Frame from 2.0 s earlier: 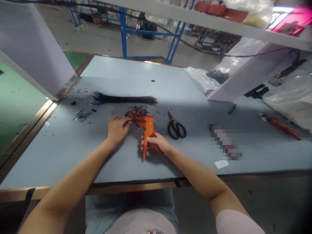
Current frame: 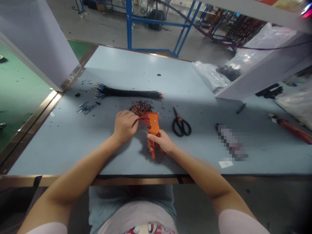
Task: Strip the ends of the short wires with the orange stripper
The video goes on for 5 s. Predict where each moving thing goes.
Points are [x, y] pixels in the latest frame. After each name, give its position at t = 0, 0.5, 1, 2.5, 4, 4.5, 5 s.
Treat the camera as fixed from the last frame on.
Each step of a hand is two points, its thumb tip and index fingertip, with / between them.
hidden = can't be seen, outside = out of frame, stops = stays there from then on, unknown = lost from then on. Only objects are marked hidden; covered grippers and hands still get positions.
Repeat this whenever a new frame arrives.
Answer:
orange wire stripper: [154, 127] [160, 121] [154, 127] [155, 129] [158, 124] [160, 122] [161, 122]
short black wire: [136, 120] [133, 118] [136, 120] [137, 122] [141, 127] [144, 132] [145, 133]
left hand: [138, 120]/[139, 121] [136, 117]/[138, 118] [139, 118]/[140, 118] [138, 122]/[140, 124] [143, 126]/[146, 126] [147, 131]/[147, 132] [147, 133]/[147, 133]
right hand: [146, 135]/[151, 141] [158, 125]/[153, 128] [151, 137]/[147, 136] [147, 137]/[151, 145] [152, 132]/[152, 128] [152, 132]/[153, 126] [153, 131]/[154, 126]

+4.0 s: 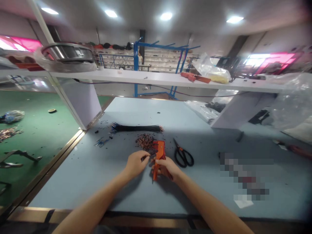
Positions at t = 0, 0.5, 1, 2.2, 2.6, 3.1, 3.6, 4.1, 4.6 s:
short black wire: [145, 157] [148, 162] [149, 163] [135, 146] [140, 148] [142, 150] stops
left hand: [147, 156]/[150, 157] [151, 161]/[151, 162] [151, 163]/[151, 164] [141, 146]/[141, 145] [143, 148]/[144, 147] [144, 150]/[146, 149] [144, 150]/[146, 150] stops
right hand: [155, 161]/[155, 158] [155, 162]/[156, 156] [156, 161]/[157, 156] [154, 164]/[154, 161] [154, 167]/[152, 165] [153, 168]/[151, 165] [152, 169]/[152, 166] [152, 168]/[154, 169] [152, 167]/[155, 171]

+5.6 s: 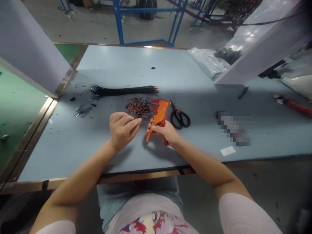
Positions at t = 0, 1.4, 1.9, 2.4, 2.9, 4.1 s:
orange wire stripper: [159, 116] [158, 117] [155, 118] [153, 119] stops
short black wire: [141, 121] [146, 128] [127, 111] [133, 114] [135, 115] [136, 118]
left hand: [139, 123]/[141, 121] [144, 128]/[144, 129] [130, 111]/[130, 109] [135, 112]/[133, 114] [137, 113]/[136, 117] [140, 119]/[137, 119]

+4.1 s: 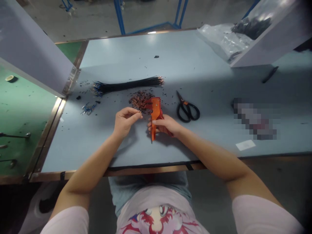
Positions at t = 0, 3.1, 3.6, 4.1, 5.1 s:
short black wire: [138, 113] hidden hidden [144, 117] [145, 118]

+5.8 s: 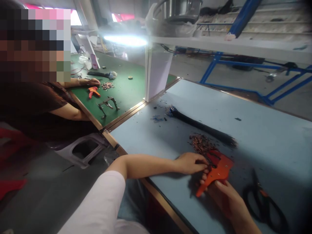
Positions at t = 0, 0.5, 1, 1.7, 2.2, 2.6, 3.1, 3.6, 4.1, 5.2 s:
orange wire stripper: [219, 172] [222, 172] [225, 173] [224, 172] [226, 173] [225, 173] [227, 174] [228, 175] [230, 175] [246, 176]
short black wire: [203, 163] [197, 148] [200, 149] [201, 150] [201, 150] [201, 150] [202, 151] [203, 151] [205, 152] [210, 165]
left hand: [207, 168]/[210, 168] [202, 150]/[204, 151] [201, 151]/[203, 151] [199, 150]/[204, 150] [200, 150]/[203, 151] [200, 151]/[204, 152] [203, 152]/[204, 152] [203, 152]/[205, 153] [206, 154]/[206, 155] [206, 166]/[208, 167]
right hand: [214, 180]/[206, 172] [219, 183]/[208, 171] [220, 182]/[209, 172] [215, 182]/[208, 174] [215, 178]/[209, 177] [214, 178]/[210, 178] [214, 178]/[212, 182] [215, 179]/[214, 186] [215, 177]/[219, 195] [223, 176]/[227, 173]

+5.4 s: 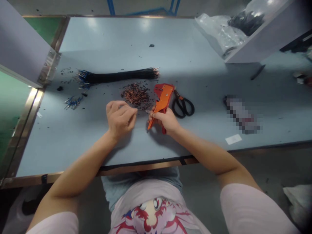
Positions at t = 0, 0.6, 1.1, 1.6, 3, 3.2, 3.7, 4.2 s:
orange wire stripper: [162, 102] [151, 110] [152, 111] [154, 111] [155, 110] [156, 109] [155, 104] [154, 105]
short black wire: [137, 110] [128, 103] [137, 113] [138, 115] [139, 116] [139, 115] [123, 104] [130, 111]
left hand: [133, 111]/[135, 112] [131, 103]/[130, 102] [140, 113]/[144, 113] [141, 115]/[147, 116] [143, 117]/[147, 116] [144, 116]/[146, 115] [123, 105]/[124, 106] [135, 110]/[137, 110]
right hand: [152, 114]/[156, 108] [147, 120]/[144, 118] [153, 122]/[145, 121] [152, 122]/[147, 123] [149, 118]/[152, 126] [150, 113]/[155, 123] [157, 100]/[149, 109] [152, 105]/[148, 111]

